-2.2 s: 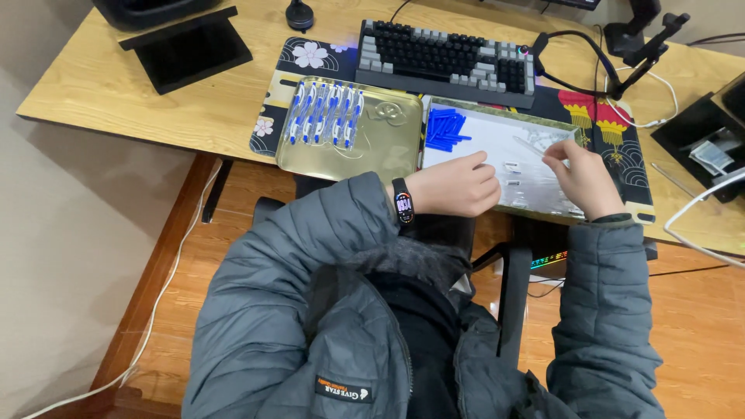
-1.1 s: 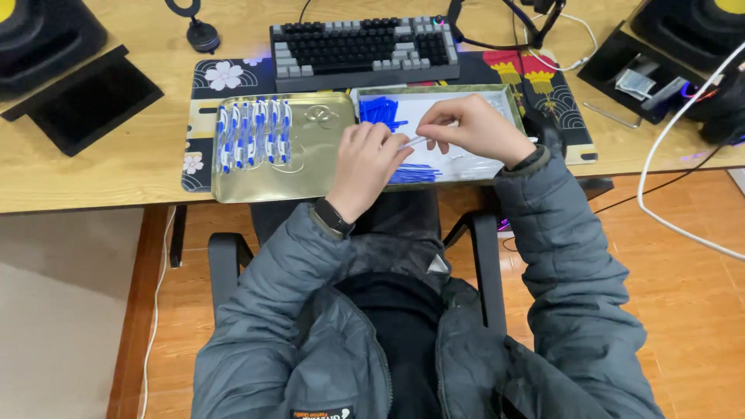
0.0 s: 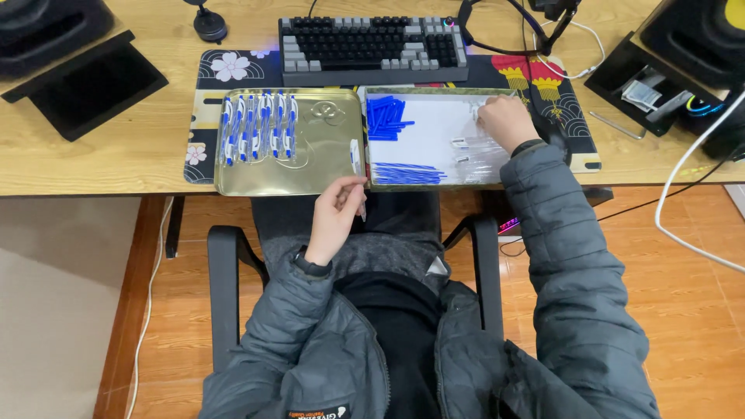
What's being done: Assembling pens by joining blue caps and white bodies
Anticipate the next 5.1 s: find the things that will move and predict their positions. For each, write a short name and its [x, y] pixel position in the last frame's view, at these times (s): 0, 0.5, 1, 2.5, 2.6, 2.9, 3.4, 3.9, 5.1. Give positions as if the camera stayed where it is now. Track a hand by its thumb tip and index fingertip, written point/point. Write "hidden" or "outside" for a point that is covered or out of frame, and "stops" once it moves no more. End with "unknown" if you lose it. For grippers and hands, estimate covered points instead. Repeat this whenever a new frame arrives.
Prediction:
clear pen barrel with white clip: [359, 177] [372, 191] [394, 212] [376, 196] [376, 195] [375, 195] [374, 197] [369, 189] [351, 184]
left hand: [358, 189]/[364, 180] [374, 202]/[375, 192] [389, 222]/[394, 207] [372, 201]/[379, 195] [371, 200]/[376, 193] [370, 201]/[375, 196] [371, 202]/[378, 198] [364, 195]/[372, 192] [365, 196]/[358, 182]
right hand: [481, 118]/[485, 119] [492, 105]/[495, 98] [459, 161]/[458, 154] [410, 162]/[406, 162] [404, 165]/[400, 159] [401, 172]/[400, 164] [413, 157]/[409, 154] [415, 156]/[409, 150] [414, 160]/[402, 153]

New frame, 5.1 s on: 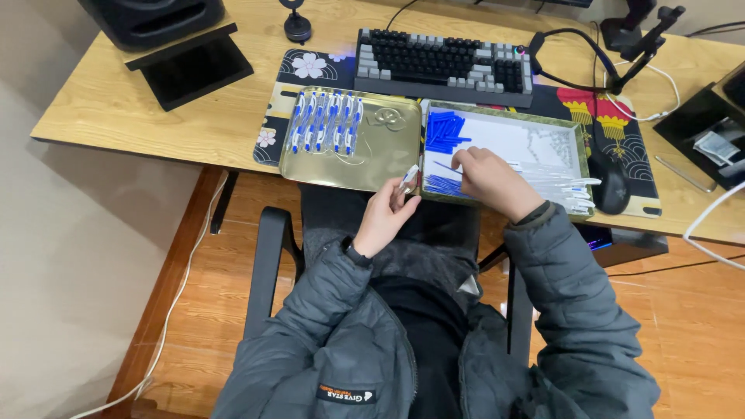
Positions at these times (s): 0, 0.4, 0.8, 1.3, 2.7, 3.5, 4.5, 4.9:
clear pen barrel with white clip: [404, 186] [405, 191] [406, 191] [424, 212] [423, 215] [408, 203] stops
thin blue ink refill: [448, 168] [426, 193] [454, 193] [478, 191] [456, 201] hidden hidden hidden
left hand: [416, 200]/[411, 186] [415, 200]/[412, 194] [414, 197]/[413, 195] [428, 218]/[429, 211] [423, 221]/[444, 200] [419, 205]/[423, 191] stops
right hand: [468, 174]/[458, 166] [450, 194]/[440, 190] [451, 197]/[447, 189] [486, 185]/[486, 180] [494, 186]/[496, 175] [442, 159]/[441, 142] [461, 164]/[460, 158] [457, 183]/[458, 169]

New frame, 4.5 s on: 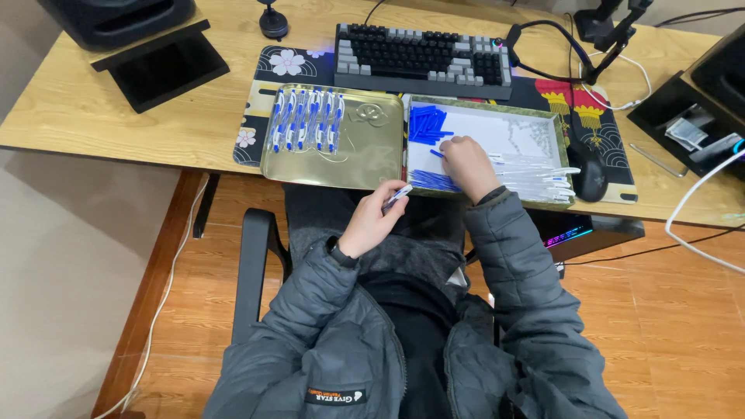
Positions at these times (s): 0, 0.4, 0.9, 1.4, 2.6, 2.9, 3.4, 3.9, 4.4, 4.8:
clear pen barrel with white clip: [396, 197] [397, 198] [403, 210] [399, 205] [400, 208] [399, 208] [403, 209] [408, 203] stops
blue pen cap: [436, 152] [446, 164] [441, 190] [444, 185] [429, 197] [426, 199] [418, 206] [426, 202] [430, 207] [427, 208]
left hand: [404, 199]/[408, 187] [406, 201]/[409, 186] [418, 210]/[423, 197] [414, 205]/[417, 192] [412, 208]/[418, 196] [415, 208]/[419, 197] [414, 210]/[419, 197] [406, 205]/[412, 195] [411, 208]/[416, 201] [411, 208]/[417, 201]
right hand: [445, 157]/[444, 150] [442, 175]/[442, 161] [440, 197]/[435, 189] [446, 191]/[441, 179] [425, 200]/[427, 193] [421, 204]/[423, 191] [424, 204]/[424, 201] [433, 200]/[431, 196] [437, 206]/[420, 201] [434, 207]/[421, 203]

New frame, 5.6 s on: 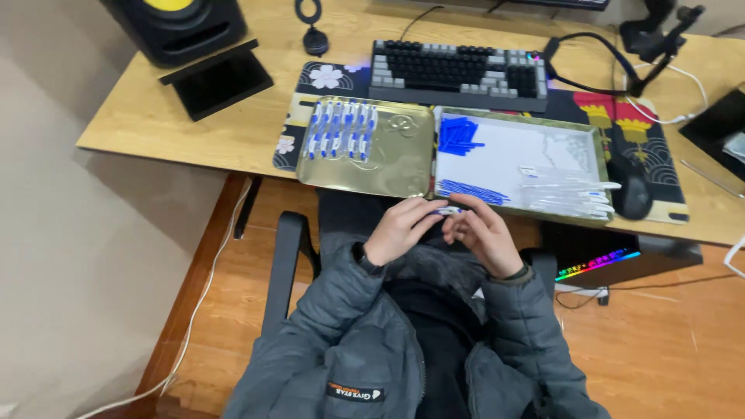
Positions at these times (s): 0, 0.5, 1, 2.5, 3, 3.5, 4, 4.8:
clear pen barrel with white clip: [442, 211] [441, 216] [440, 211] [401, 141] [374, 126] [375, 125] [376, 125] [380, 134]
left hand: [438, 215]/[445, 204] [440, 218]/[443, 210] [436, 215]/[438, 206] [394, 156]/[396, 155] [384, 150]/[380, 150] [383, 152]/[378, 143] [384, 153]/[380, 137] [371, 175]/[373, 163]
right hand: [466, 212]/[452, 197] [468, 213]/[448, 209] [478, 208]/[458, 200] [465, 210]/[451, 211] [476, 203]/[462, 202] [474, 203]/[461, 202] [473, 205]/[459, 204] [543, 180]/[540, 171]

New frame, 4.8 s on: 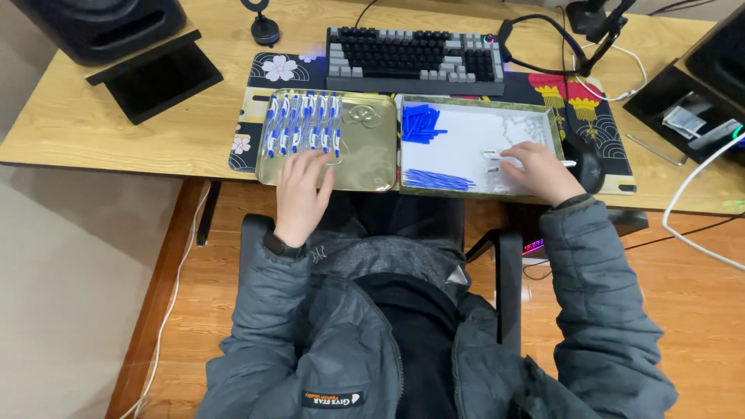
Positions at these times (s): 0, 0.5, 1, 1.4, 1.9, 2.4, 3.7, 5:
clear pen barrel with white clip: [512, 155] [511, 155] [513, 134] [506, 119] [420, 198] [426, 207] [417, 208] [406, 204]
left hand: [331, 171]/[333, 158] [345, 176]/[347, 170] [347, 178]/[349, 173] [367, 184]/[373, 177] [412, 212]/[422, 192] [419, 218]/[430, 203] [409, 214]/[417, 204] [401, 207]/[407, 198]
right hand: [502, 163]/[499, 155] [503, 157]/[502, 151] [510, 148]/[511, 149] [499, 130]/[500, 123] [445, 175]/[443, 166] [509, 140]/[513, 139] [478, 173]/[470, 167] [432, 198]/[427, 193]

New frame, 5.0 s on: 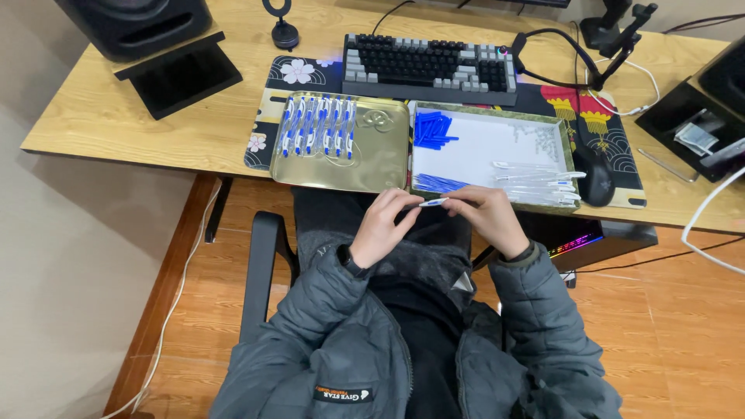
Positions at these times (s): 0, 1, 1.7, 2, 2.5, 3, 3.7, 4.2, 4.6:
clear pen barrel with white clip: [423, 205] [413, 188] [394, 181] [394, 182] [389, 176] [387, 176] [390, 179] [405, 192] [409, 194]
thin blue ink refill: hidden hidden [449, 170] [447, 175] [436, 156] [378, 180] [382, 181] [395, 194] [399, 196]
blue pen cap: hidden hidden hidden hidden hidden hidden [423, 132] [458, 172] [452, 182]
left hand: [417, 208]/[423, 199] [406, 196]/[409, 186] [389, 187]/[393, 177] [390, 188]/[394, 178] [386, 185]/[388, 175] [382, 183]/[384, 174] [384, 186]/[389, 176] [398, 197]/[402, 187] [401, 200]/[407, 190]
right hand: [448, 201]/[442, 196] [443, 173]/[445, 171] [452, 171]/[448, 164] [448, 178]/[444, 171] [467, 128]/[453, 127] [435, 145]/[430, 136] [426, 134]/[425, 130] [467, 169]/[468, 162] [458, 179]/[458, 174]

